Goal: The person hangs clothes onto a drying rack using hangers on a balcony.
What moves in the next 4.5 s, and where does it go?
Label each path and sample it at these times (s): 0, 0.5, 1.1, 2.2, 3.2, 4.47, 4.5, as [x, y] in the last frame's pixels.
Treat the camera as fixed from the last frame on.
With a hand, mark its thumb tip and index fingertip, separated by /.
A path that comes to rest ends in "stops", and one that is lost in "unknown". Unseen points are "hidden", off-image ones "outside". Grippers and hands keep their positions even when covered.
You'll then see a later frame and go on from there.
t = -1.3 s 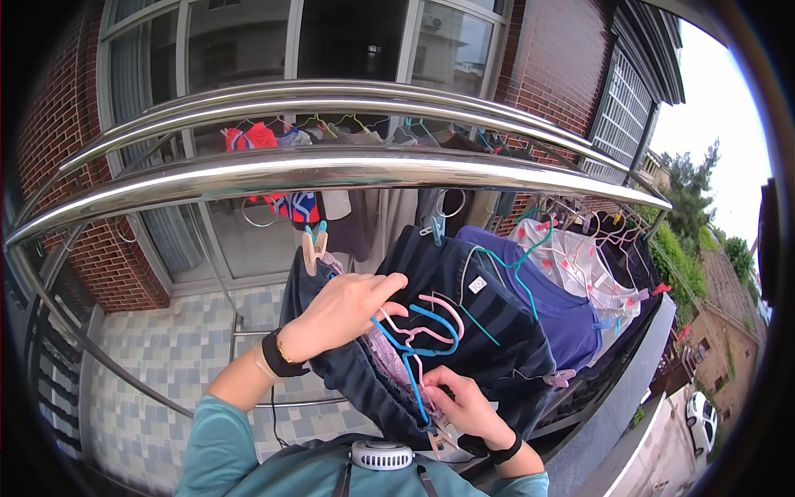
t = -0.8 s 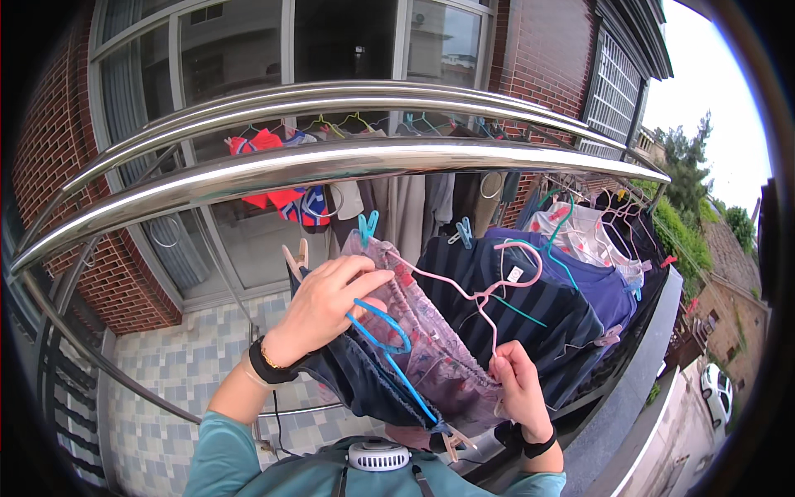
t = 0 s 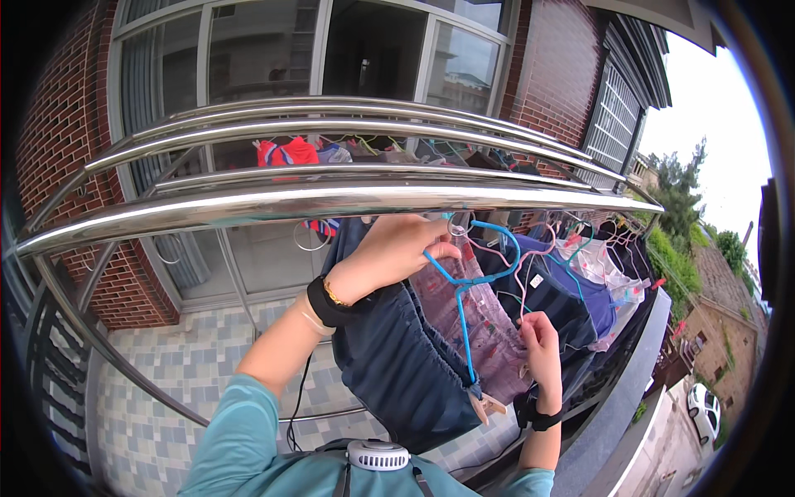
dark navy shorts on blue hanger: [395, 358] [418, 366] [466, 404] stops
pink floral pants on pink hanger: [482, 329] [399, 439] stops
stainless steel drying rack: [360, 199] [360, 199] [360, 199] [360, 199] [360, 199] [348, 178] [348, 173]
left hand: [455, 255]/[441, 242] [420, 285]/[422, 243] [144, 394]/[123, 371] [122, 370]/[126, 361] [189, 274]/[206, 258] [219, 250]/[229, 244] [216, 249]/[228, 243]
right hand: [524, 324]/[523, 323] [424, 451]/[410, 432] [264, 420]/[257, 400] [265, 476]/[265, 483] [229, 403]/[228, 419] [213, 371]/[226, 377] [207, 358]/[220, 361]

